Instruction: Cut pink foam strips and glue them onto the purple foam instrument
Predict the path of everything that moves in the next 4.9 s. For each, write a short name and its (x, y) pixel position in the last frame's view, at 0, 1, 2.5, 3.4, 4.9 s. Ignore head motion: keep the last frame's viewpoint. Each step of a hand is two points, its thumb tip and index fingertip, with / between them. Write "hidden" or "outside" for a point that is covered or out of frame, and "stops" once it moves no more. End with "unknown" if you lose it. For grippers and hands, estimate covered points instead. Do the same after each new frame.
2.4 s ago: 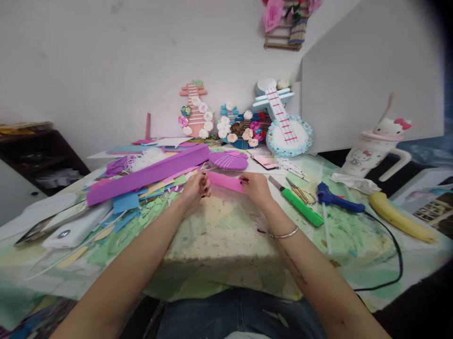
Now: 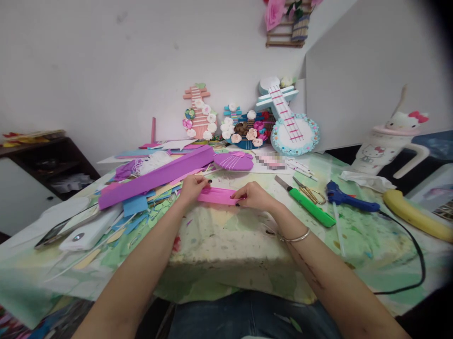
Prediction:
pink paper sheet: (218, 196) (228, 195) (236, 202) stops
left hand: (210, 181)/(209, 186) (213, 181)/(210, 186) (220, 212)/(213, 214) (225, 214)/(239, 215) (216, 218)/(212, 220)
right hand: (240, 203)/(231, 203) (257, 207)/(252, 211) (258, 209)/(262, 210) (259, 211)/(245, 216) (268, 208)/(264, 212)

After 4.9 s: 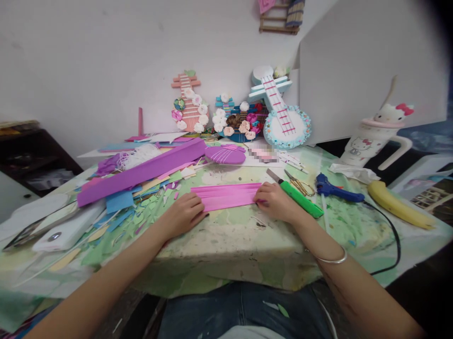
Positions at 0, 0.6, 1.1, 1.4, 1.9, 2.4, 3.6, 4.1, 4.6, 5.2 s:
left hand: (206, 213)/(201, 215) (225, 208)/(223, 211) (225, 205)/(224, 209) (222, 206)/(219, 208) (219, 204)/(208, 209) (205, 209)/(199, 212) (196, 208)/(214, 209) (213, 212)/(210, 215) (218, 211)/(220, 212) (222, 209)/(224, 211)
right hand: (259, 201)/(255, 205) (247, 204)/(242, 206) (244, 203)/(244, 205) (246, 201)/(247, 203) (250, 198)/(254, 201) (253, 198)/(260, 200) (261, 199)/(250, 206) (252, 200)/(250, 206) (249, 205)/(250, 207) (247, 204)/(248, 206)

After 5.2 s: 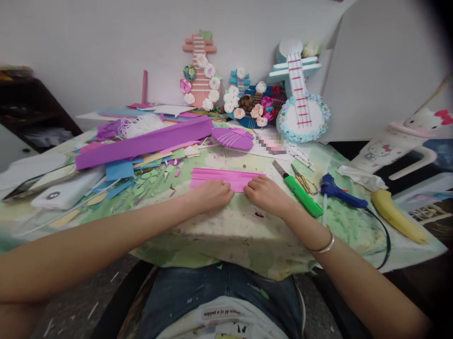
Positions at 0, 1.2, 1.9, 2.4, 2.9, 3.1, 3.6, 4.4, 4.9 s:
left hand: (223, 194)/(224, 196) (220, 188)/(220, 192) (206, 186)/(203, 190) (200, 185)/(195, 189) (201, 184)/(206, 185) (205, 187)/(216, 188) (214, 189)/(215, 192) (215, 186)/(215, 189) (209, 186)/(211, 190)
right hand: (249, 193)/(249, 195) (243, 191)/(240, 193) (253, 188)/(254, 189) (261, 188)/(264, 192) (264, 188)/(256, 187) (262, 190)/(252, 188) (253, 187)/(252, 190) (241, 190)/(241, 195) (241, 188)/(240, 192)

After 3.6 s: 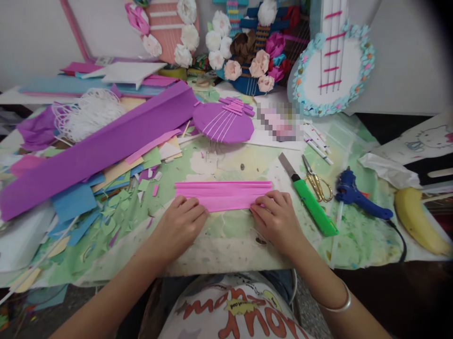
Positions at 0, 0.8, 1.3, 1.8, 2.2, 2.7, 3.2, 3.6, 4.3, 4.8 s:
left hand: (204, 216)/(205, 217) (205, 211)/(206, 213) (198, 208)/(201, 212) (195, 206)/(191, 210) (190, 206)/(181, 211) (184, 205)/(177, 211) (197, 217)/(205, 212) (200, 218)/(205, 213) (202, 213)/(203, 213) (200, 204)/(199, 209)
right hand: (254, 208)/(252, 211) (239, 212)/(238, 216) (238, 207)/(238, 208) (250, 204)/(254, 207) (263, 203)/(268, 206) (260, 209)/(246, 211) (250, 210)/(246, 211) (251, 208)/(246, 210) (250, 206)/(250, 206) (252, 204)/(254, 205)

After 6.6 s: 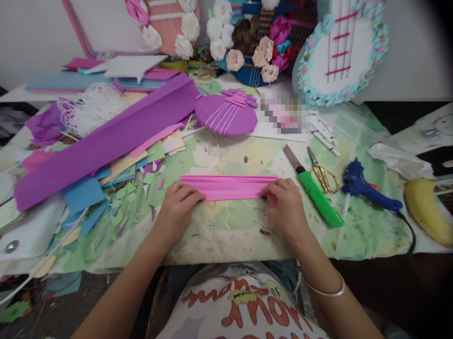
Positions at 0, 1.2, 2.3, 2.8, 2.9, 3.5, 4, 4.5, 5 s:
left hand: (197, 198)/(204, 199) (199, 202)/(205, 201) (197, 193)/(188, 196) (198, 197)/(205, 197) (198, 201)/(205, 199) (198, 199)/(201, 198) (194, 191)/(187, 196) (194, 191)/(186, 193) (206, 196)/(215, 195)
right hand: (271, 195)/(262, 197) (262, 195)/(262, 197) (271, 190)/(273, 192) (272, 195)/(260, 197) (271, 198)/(260, 197) (264, 194)/(263, 194) (266, 191)/(269, 193) (269, 188)/(273, 191) (268, 191)/(255, 192)

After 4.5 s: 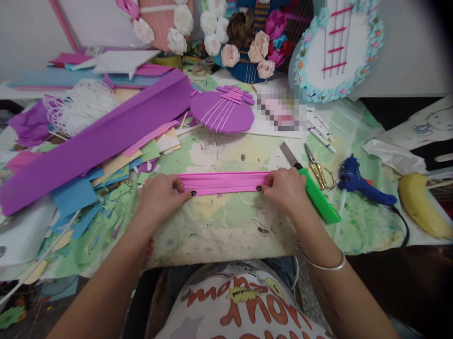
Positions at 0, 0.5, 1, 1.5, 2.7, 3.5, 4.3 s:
left hand: (191, 190)/(182, 193) (203, 195)/(212, 194) (201, 194)/(212, 194) (213, 197)/(214, 198) (209, 192)/(211, 193) (204, 191)/(205, 194) (205, 190)/(205, 195)
right hand: (266, 185)/(270, 189) (265, 189)/(253, 190) (264, 193)/(248, 181) (265, 192)/(250, 191) (254, 188)/(251, 190) (253, 187)/(260, 190) (261, 184)/(262, 183)

